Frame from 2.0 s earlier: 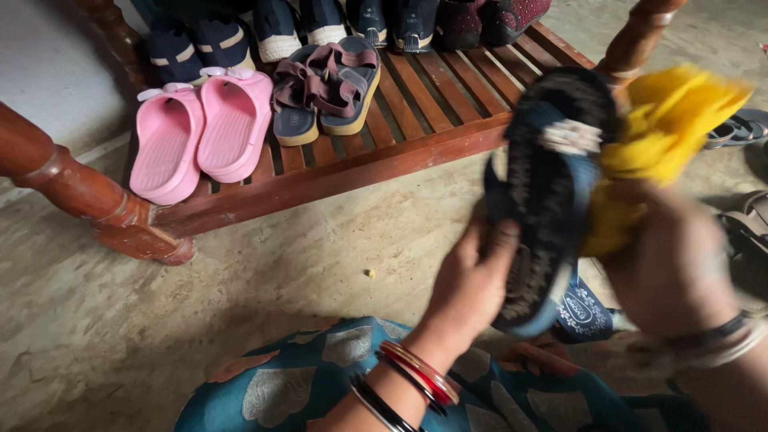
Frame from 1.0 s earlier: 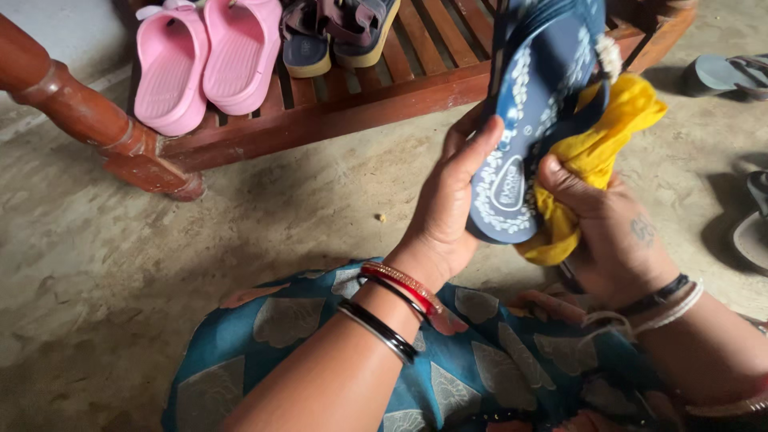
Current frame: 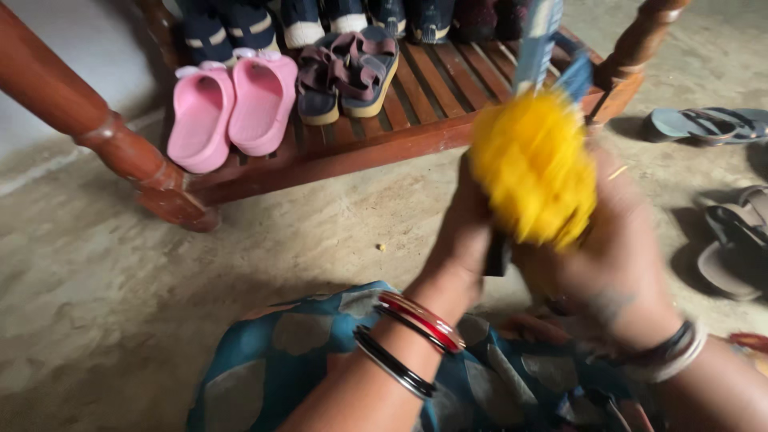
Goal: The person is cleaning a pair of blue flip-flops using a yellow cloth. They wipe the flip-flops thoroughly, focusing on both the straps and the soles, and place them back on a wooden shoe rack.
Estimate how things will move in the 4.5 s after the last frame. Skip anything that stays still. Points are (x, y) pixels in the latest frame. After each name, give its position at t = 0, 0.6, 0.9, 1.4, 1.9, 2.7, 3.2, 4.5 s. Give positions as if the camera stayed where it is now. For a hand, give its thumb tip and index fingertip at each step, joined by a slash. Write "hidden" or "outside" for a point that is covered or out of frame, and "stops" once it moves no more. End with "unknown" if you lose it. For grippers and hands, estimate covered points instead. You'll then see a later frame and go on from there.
blue flip-flop with white flower: (534, 72) hidden hidden outside outside outside outside outside
yellow cloth: (534, 168) hidden hidden outside outside outside outside outside

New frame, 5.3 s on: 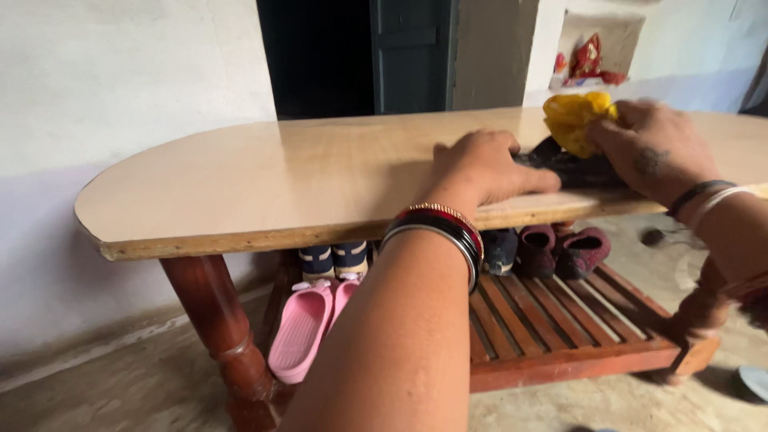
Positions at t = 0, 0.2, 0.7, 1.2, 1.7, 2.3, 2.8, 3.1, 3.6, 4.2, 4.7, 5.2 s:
blue flip-flop with white flower: (576, 168) (583, 161) (584, 159) (587, 161) (593, 162) (604, 166) (585, 162) (596, 160) (668, 153) (562, 151) (604, 161) (583, 169)
yellow cloth: (578, 120) (610, 113) (606, 108) (624, 124) (623, 121) (625, 117) (656, 106) (643, 116) (530, 124) (598, 103) (670, 119) (651, 122)
left hand: (551, 190)/(514, 152) (547, 190)/(530, 153) (572, 181)/(538, 159) (571, 190)/(542, 165) (582, 190)/(548, 159) (585, 197)/(553, 171) (577, 190)/(541, 163) (584, 191)/(553, 160) (568, 176)/(537, 147) (578, 181)/(541, 152) (586, 183)/(558, 160) (547, 168)/(490, 177)
right hand: (594, 129)/(613, 129) (633, 93)/(635, 102) (623, 72)/(615, 98) (647, 106)/(655, 123) (620, 151)/(640, 123) (641, 129)/(654, 110) (687, 101)/(690, 74) (640, 110)/(656, 103) (574, 144)/(571, 116) (623, 108)/(632, 71) (688, 114)/(700, 96) (655, 123)/(689, 115)

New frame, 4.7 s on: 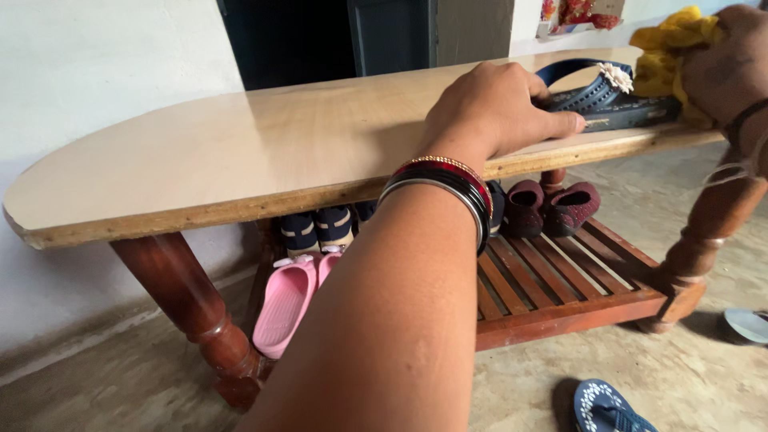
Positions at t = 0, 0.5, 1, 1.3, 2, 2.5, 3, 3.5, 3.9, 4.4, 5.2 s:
blue flip-flop with white flower: (600, 106) (577, 117) (533, 76) (538, 93) (547, 93) (518, 104) (571, 91) (549, 102) (580, 94) (533, 110) (611, 69)
yellow cloth: (670, 58) (649, 62) (697, 26) (570, 15) (567, 30) (507, 36) (575, 13) (533, 41) (621, 20) (487, 57) (449, 58)
left hand: (580, 131)/(549, 108) (537, 118)/(474, 133) (489, 90)/(468, 8) (498, 128)/(496, 72) (493, 126)/(515, 73) (496, 117)/(509, 81) (495, 128)/(515, 83) (497, 135)/(501, 85) (498, 138)/(514, 84) (492, 136)/(483, 95) (494, 130)/(486, 98)
right hand: (690, 51)/(703, 28) (654, 63)/(691, 51) (689, 20)/(710, 7) (570, 30)/outside (570, 29)/(597, 7) (519, 59)/(534, 12) (596, 19)/outside (575, 41)/(542, 14) (646, 31)/outside (532, 75)/(504, 33) (495, 89)/(463, 57)

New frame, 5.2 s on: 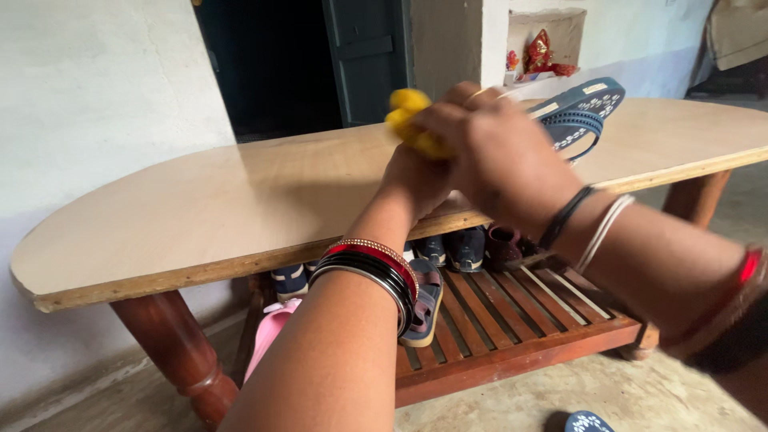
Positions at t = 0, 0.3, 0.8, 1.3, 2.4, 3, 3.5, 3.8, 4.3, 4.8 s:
blue flip-flop with white flower: (558, 124) (508, 152) (520, 149) (507, 149) (507, 147) (558, 116) (515, 139) (505, 139) (511, 135) (500, 134)
yellow cloth: (416, 122) (500, 102) (547, 98) (518, 109) (547, 119) (469, 145) (544, 114) (539, 108) (547, 104) (525, 119)
left hand: (464, 177)/(456, 149) (461, 183)/(462, 137) (462, 184)/(467, 141) (499, 171)/(482, 146) (516, 178)/(450, 138) (486, 195)/(447, 155) (498, 195)/(455, 130) (502, 196)/(446, 139) (522, 188)/(453, 137) (504, 189)/(469, 114)
right hand: (457, 147)/(429, 121) (536, 108)/(508, 89) (563, 118)/(552, 100) (547, 127)/(527, 122) (538, 145)/(560, 121) (473, 156)/(480, 126) (551, 111)/(567, 108) (523, 118)/(556, 116) (542, 113)/(565, 105) (534, 134)/(530, 98)

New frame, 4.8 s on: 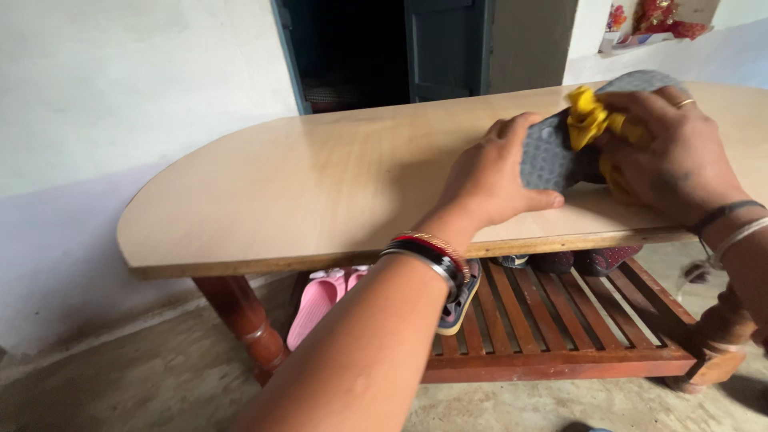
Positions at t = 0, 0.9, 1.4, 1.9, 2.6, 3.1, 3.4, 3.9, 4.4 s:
blue flip-flop with white flower: (564, 144) (593, 143) (594, 167) (592, 181) (666, 155) (630, 144) (638, 145) (588, 134) (552, 173)
yellow cloth: (600, 126) (656, 85) (706, 77) (631, 137) (585, 138) (568, 225) (565, 169) (540, 142) (582, 170)
left hand: (557, 204)/(532, 116) (564, 213)/(548, 122) (551, 216)/(571, 188) (578, 222)/(554, 175) (579, 222)/(548, 162) (573, 206)/(537, 144) (586, 223)/(539, 130) (596, 242)/(534, 123) (600, 225)/(536, 112)
right hand: (607, 144)/(611, 102) (656, 110)/(663, 77) (717, 98)/(743, 66) (640, 153)/(658, 157) (575, 182)/(590, 171) (549, 179)/(560, 166) (553, 178)/(578, 187) (559, 197)/(562, 188) (571, 156)/(570, 140)

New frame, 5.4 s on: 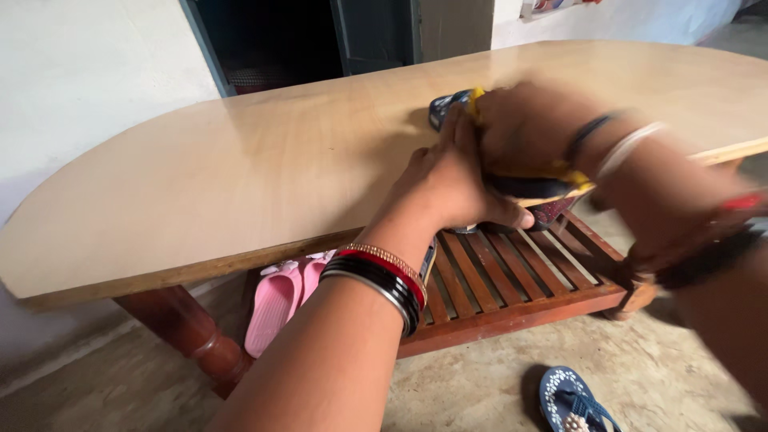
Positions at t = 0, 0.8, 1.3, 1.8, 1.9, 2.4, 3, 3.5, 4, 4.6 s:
blue flip-flop with white flower: (492, 150) (483, 129) (495, 156) (488, 143) (490, 139) (491, 139) (494, 146) (492, 131) (481, 147) (492, 131)
yellow cloth: (504, 150) (526, 166) (501, 147) (481, 136) (497, 142) (551, 162) (468, 115) (544, 180) (470, 127) (533, 185)
left hand: (521, 230)/(467, 107) (521, 221)/(483, 127) (524, 226)/(470, 117) (524, 224)/(459, 105) (524, 224)/(458, 96) (522, 219)/(477, 133) (524, 222)/(469, 137) (524, 221)/(469, 131) (517, 218)/(460, 131) (518, 222)/(480, 143)
right hand: (484, 132)/(499, 116) (526, 178)/(533, 161) (497, 141)/(493, 131) (490, 156)/(492, 141) (501, 161)/(506, 150) (533, 144)/(522, 121) (486, 141)/(480, 123) (556, 182)/(529, 150) (467, 132)/(462, 124) (529, 178)/(522, 154)

